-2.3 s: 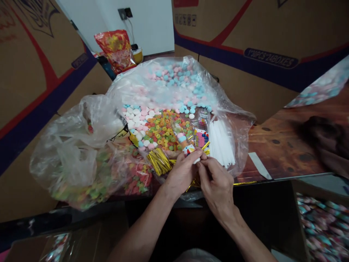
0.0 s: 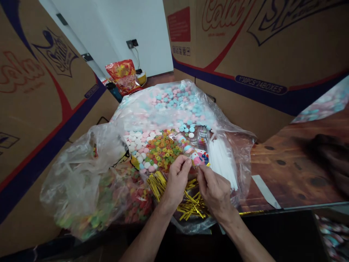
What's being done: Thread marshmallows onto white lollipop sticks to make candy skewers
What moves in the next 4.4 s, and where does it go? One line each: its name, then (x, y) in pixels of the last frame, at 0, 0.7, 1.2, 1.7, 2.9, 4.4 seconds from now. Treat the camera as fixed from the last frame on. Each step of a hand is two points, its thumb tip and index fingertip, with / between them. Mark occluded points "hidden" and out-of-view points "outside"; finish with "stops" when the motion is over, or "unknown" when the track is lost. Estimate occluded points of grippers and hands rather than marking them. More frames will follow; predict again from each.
assembled marshmallow candy skewer: (189, 151) (187, 153) (191, 162) (181, 159) (159, 160) (191, 160)
clear printed candy wrapper: (185, 147) (185, 150) (188, 155) (178, 153) (159, 155) (192, 156)
gold twist tie: hidden hidden hidden hidden (193, 168) (189, 177)
left hand: (193, 158)/(192, 167) (194, 163)/(197, 169) (200, 177)/(194, 190) (190, 163)/(195, 163) (165, 171)/(164, 179) (185, 173)/(183, 175)
right hand: (201, 170)/(197, 168) (201, 177)/(196, 168) (202, 182)/(198, 187) (197, 187)/(193, 187) (197, 170)/(193, 172) (194, 179)/(197, 184)

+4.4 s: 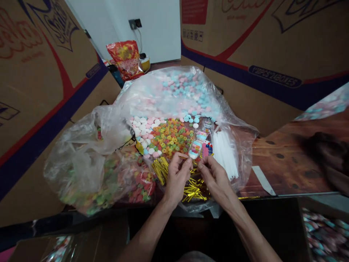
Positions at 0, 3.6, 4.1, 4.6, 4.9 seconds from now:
assembled marshmallow candy skewer: (197, 146) outside hidden hidden hidden
clear printed candy wrapper: (198, 143) outside hidden hidden hidden
gold twist tie: (194, 162) outside hidden hidden hidden
stack of printed candy wrappers: (207, 140) (207, 140) (207, 140) (207, 140) (203, 133)
right hand: (199, 165)/(201, 170) (348, 233)/outside unknown

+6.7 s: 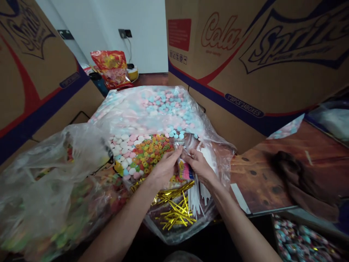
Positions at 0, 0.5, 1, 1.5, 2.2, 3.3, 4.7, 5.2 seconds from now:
stack of printed candy wrappers: (184, 164) (183, 169) (183, 159) (187, 157) (242, 171) hidden hidden hidden
large clear plastic bag of marshmallows: (158, 131) (158, 131) (158, 131) (158, 131) (147, 130) (166, 133) (165, 122) (165, 122)
left hand: (185, 147)/(187, 152) (183, 148)/(180, 147) (187, 142)/(181, 142) (193, 141)/(191, 142) (214, 140)/(215, 142) (197, 136)/(203, 134) (184, 136)/(184, 137) (180, 139)/(179, 141)
right hand: (181, 152)/(183, 156) (192, 158)/(187, 156) (187, 160)/(191, 174) (191, 153)/(190, 156) (248, 170)/(247, 178) (241, 154)/(241, 156) (196, 151)/(199, 158) unknown

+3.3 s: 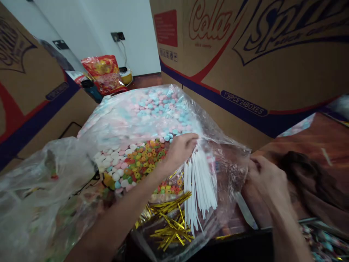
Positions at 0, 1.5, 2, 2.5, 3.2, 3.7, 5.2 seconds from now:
large clear plastic bag of marshmallows: (161, 138) (153, 131) stops
white lollipop stick: hidden (193, 161) (188, 156) (184, 152) (177, 157) (176, 158) (182, 166)
white marshmallow: hidden hidden hidden (173, 141) (168, 145) (169, 147) (179, 163)
left hand: (192, 141)/(199, 138) (180, 140)/(180, 142) (175, 144)/(174, 146) (178, 139)/(178, 142) (169, 143)/(170, 141) (173, 146)/(171, 143) (169, 160)/(172, 164)
right hand: (244, 158)/(244, 160) (192, 160)/(195, 166) unknown

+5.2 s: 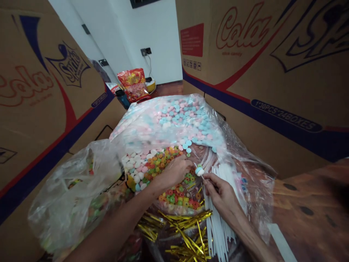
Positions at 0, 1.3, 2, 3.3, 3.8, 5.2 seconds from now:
white lollipop stick: (203, 177) (198, 177) (196, 177) (208, 172) (207, 171) (203, 172)
white marshmallow: (200, 172) (193, 171) (191, 171) (206, 168) (206, 168) (201, 169)
green gummy ring: (198, 170) (190, 168) (189, 168) (204, 164) (204, 164) (199, 165)
orange gummy ring: hidden hidden (187, 165) (203, 162) (203, 161) (197, 163)
left hand: (189, 168)/(192, 172) (188, 161)/(189, 161) (189, 157)/(188, 161) (184, 148)/(187, 149) (184, 143)/(187, 144) (191, 152)/(193, 148)
right hand: (204, 179)/(200, 179) (203, 182)/(200, 188) (199, 180)/(202, 193) (208, 172)/(208, 181) (208, 171)/(208, 181) (203, 172)/(204, 184)

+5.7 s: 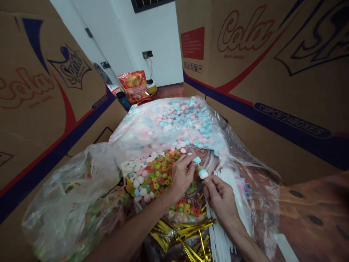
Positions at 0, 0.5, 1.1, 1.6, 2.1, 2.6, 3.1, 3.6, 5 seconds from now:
white marshmallow: (203, 175) (208, 173) (209, 171) (208, 172) (201, 172) (200, 177) (196, 179) (205, 173) (203, 175)
green gummy ring: (201, 170) (207, 170) (207, 167) (206, 168) (198, 169) (197, 174) (194, 175) (203, 170) (200, 171)
orange gummy ring: (200, 168) (203, 167) (206, 165) (205, 165) (197, 167) (196, 171) (193, 173) hidden (199, 169)
blue marshmallow: (196, 160) (206, 166) (205, 161) (203, 162) (195, 163) (193, 168) (190, 169) (202, 167) (197, 165)
orange gummy ring: hidden hidden hidden hidden (189, 157) (189, 164) (186, 165) (199, 163) (194, 161)
left hand: (194, 162)/(199, 155) (198, 170)/(207, 162) (182, 155)/(184, 156) (193, 159)/(199, 158) (188, 154)/(190, 152) (191, 164)/(192, 166) (191, 162)/(192, 166) (202, 158)/(206, 169) (189, 156)/(188, 152)
right hand: (205, 177)/(206, 188) (208, 174)/(210, 187) (210, 175)/(210, 185) (209, 176)/(210, 184) (206, 179)/(201, 177) (205, 181)/(201, 183) (202, 186)/(198, 187) (207, 178)/(206, 186) (206, 178)/(204, 184)

